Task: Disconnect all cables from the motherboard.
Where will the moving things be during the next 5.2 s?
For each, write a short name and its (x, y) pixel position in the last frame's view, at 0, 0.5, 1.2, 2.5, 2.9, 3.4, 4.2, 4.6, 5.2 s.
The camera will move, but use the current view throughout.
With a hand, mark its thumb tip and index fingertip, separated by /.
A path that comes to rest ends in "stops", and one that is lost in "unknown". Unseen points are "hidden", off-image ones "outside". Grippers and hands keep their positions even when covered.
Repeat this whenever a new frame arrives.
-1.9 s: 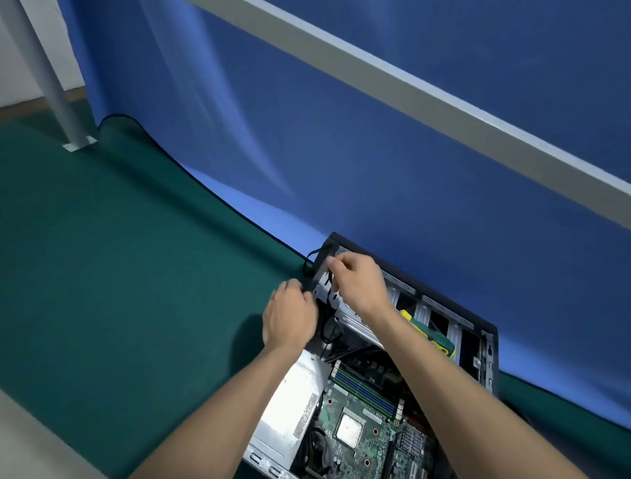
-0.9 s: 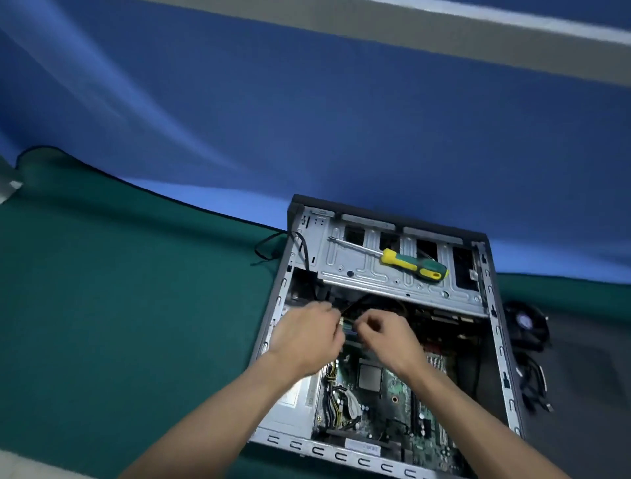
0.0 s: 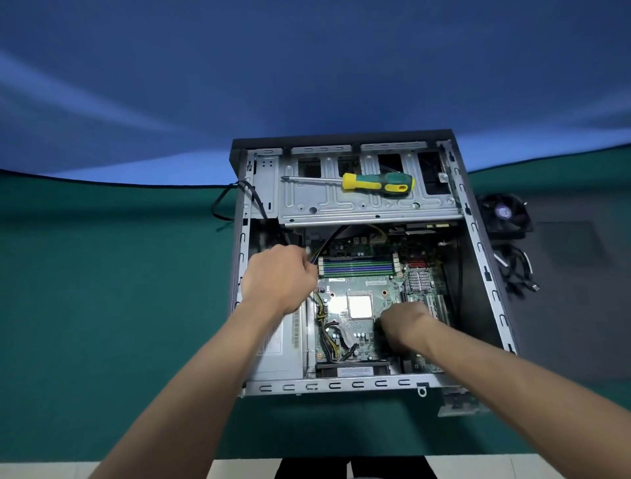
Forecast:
yellow and black CPU power cable: (324, 334) (324, 334) (324, 334) (319, 302) (322, 304) (324, 306) (330, 296) (359, 292) (345, 299)
thin black fan cable: (362, 341) (367, 341) (358, 343) hidden hidden hidden hidden hidden (376, 335)
left hand: (304, 257)/(301, 274) (303, 257)/(298, 277) (305, 255)/(306, 272) (340, 343)/(331, 344) (333, 348)/(337, 349) (329, 350)/(337, 350) (354, 330)/(350, 345) (361, 303)/(359, 288) (354, 349)/(338, 348)
right hand: (394, 332)/(401, 324) (395, 334)/(388, 328) (347, 322)/(360, 321) (375, 338)/(352, 350) (372, 334)/(355, 346) (365, 334)/(364, 343) (359, 330)/(362, 344) (376, 265)/(369, 294) (376, 297)/(377, 301)

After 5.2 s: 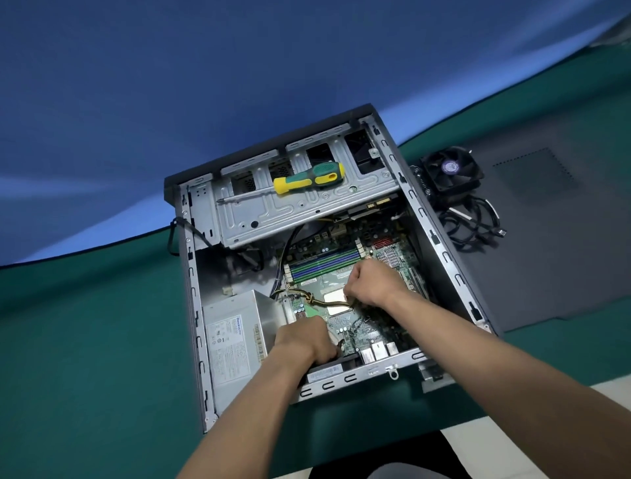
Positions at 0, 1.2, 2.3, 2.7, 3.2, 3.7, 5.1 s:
yellow and black CPU power cable: (314, 300) (301, 298) stops
thin black fan cable: (357, 326) (356, 310) hidden hidden hidden hidden hidden
left hand: (338, 346)/(322, 349) (354, 309)/(349, 337) (427, 310)/(423, 312) (427, 308)/(427, 311) (440, 313)/(432, 319) (391, 247)/(392, 238) (390, 236)/(395, 246)
right hand: (347, 289)/(350, 292) (357, 280)/(360, 290) (424, 199)/(425, 230) (424, 199)/(425, 233) (424, 199)/(427, 231) (439, 193)/(431, 232) (437, 194)/(428, 233)

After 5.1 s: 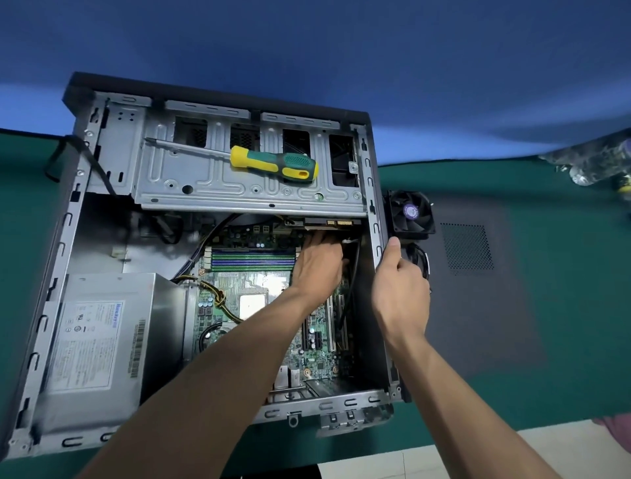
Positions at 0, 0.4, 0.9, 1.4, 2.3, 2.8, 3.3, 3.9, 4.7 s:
left hand: (333, 256)/(335, 268) (340, 258)/(335, 267) (328, 256)/(334, 270) (326, 260)/(334, 272) (334, 255)/(331, 265) (338, 270)/(337, 267) (268, 270)/(270, 243) (234, 284)/(235, 247) (232, 298)/(236, 260)
right hand: (400, 239)/(376, 272) (399, 238)/(375, 277) (399, 238)/(376, 275) (398, 240)/(375, 277) (398, 238)/(376, 272) (398, 240)/(373, 273) (391, 251)/(391, 243) (296, 276)/(303, 244) (314, 288)/(309, 238)

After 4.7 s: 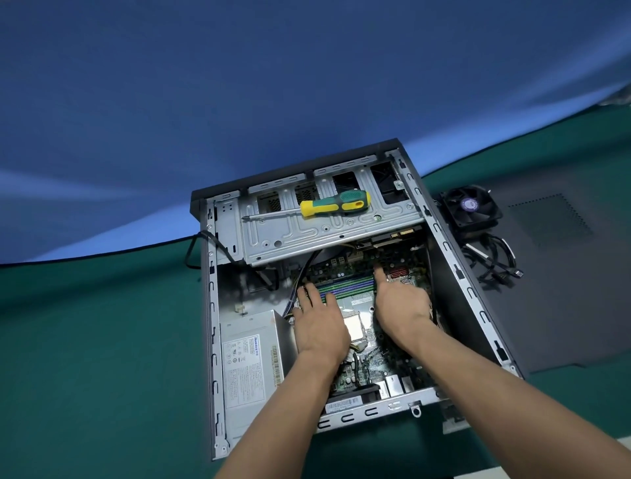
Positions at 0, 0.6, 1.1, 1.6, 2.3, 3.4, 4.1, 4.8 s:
left hand: (330, 324)/(324, 292) (345, 311)/(323, 281) (310, 285)/(316, 288) (316, 289)/(322, 278) (315, 285)/(323, 286) (318, 307)/(308, 275) (310, 289)/(318, 275) (367, 289)/(381, 307)
right hand: (399, 299)/(379, 257) (388, 289)/(378, 252) (380, 292)/(380, 263) (394, 303)/(380, 258) (384, 276)/(378, 257) (382, 266)/(382, 279) (380, 270)/(379, 274) (409, 271)/(415, 269)

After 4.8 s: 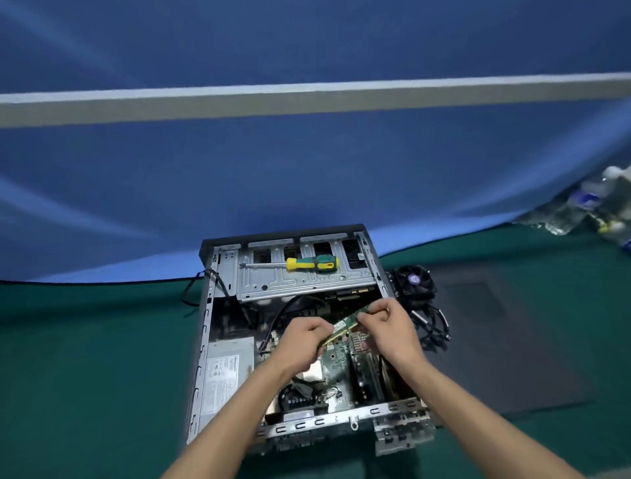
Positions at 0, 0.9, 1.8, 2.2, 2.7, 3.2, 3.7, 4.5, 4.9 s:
green RAM stick: (346, 325) (454, 371) (432, 389) (430, 392) hidden hidden hidden hidden hidden
multicolored power cable with white connector: (279, 314) (279, 314) (279, 314) (279, 314) (278, 316) (277, 318) (282, 316) (294, 308) (255, 307)
left hand: (329, 324)/(337, 337) (404, 347)/(417, 367) (398, 346)/(411, 368) (347, 327)/(351, 332) (324, 316)/(328, 329) (330, 311)/(323, 332) (334, 316)/(327, 333) (318, 312)/(316, 332) (258, 294)/(265, 318)
right hand: (359, 314)/(363, 312) (462, 377)/(461, 381) (421, 350)/(431, 368) (385, 286)/(389, 279) (381, 275)/(385, 287) (379, 276)/(385, 287) (379, 275)/(385, 287) (375, 278)/(386, 270) (276, 313)/(267, 299)

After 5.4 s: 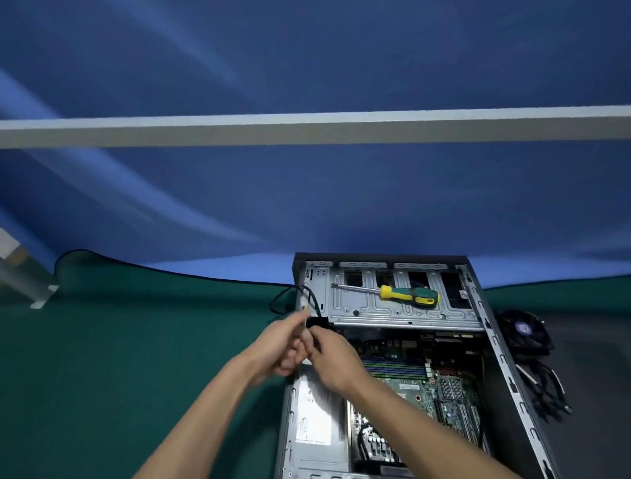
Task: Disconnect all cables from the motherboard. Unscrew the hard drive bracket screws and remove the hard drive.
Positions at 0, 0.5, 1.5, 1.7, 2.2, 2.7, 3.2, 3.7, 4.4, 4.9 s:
green and yellow screwdriver: (387, 292) (387, 292) (387, 292) (387, 292) (387, 292) (387, 292) (387, 299) (414, 313) (489, 286) (471, 281)
multicolored power cable with white connector: (306, 333) (301, 303) (304, 299) (305, 298) (292, 315) (296, 306) (297, 309) (303, 313) stops
left hand: (311, 314)/(309, 351) (291, 336)/(285, 354) (319, 320)/(312, 324) (308, 323)/(307, 332) (311, 327)/(309, 339) (311, 316)/(308, 336) (311, 317)/(309, 340) (372, 313)/(377, 282) (414, 318)/(408, 295) (412, 318)/(417, 304)
right hand: (303, 345)/(299, 348) (295, 309)/(306, 318) (323, 305)/(326, 312) (309, 295)/(309, 293) (286, 302)/(304, 304) (336, 280)/(340, 285) (393, 298)/(397, 285) (415, 318)/(419, 316) (493, 261)/(504, 261) (476, 255)/(488, 257)

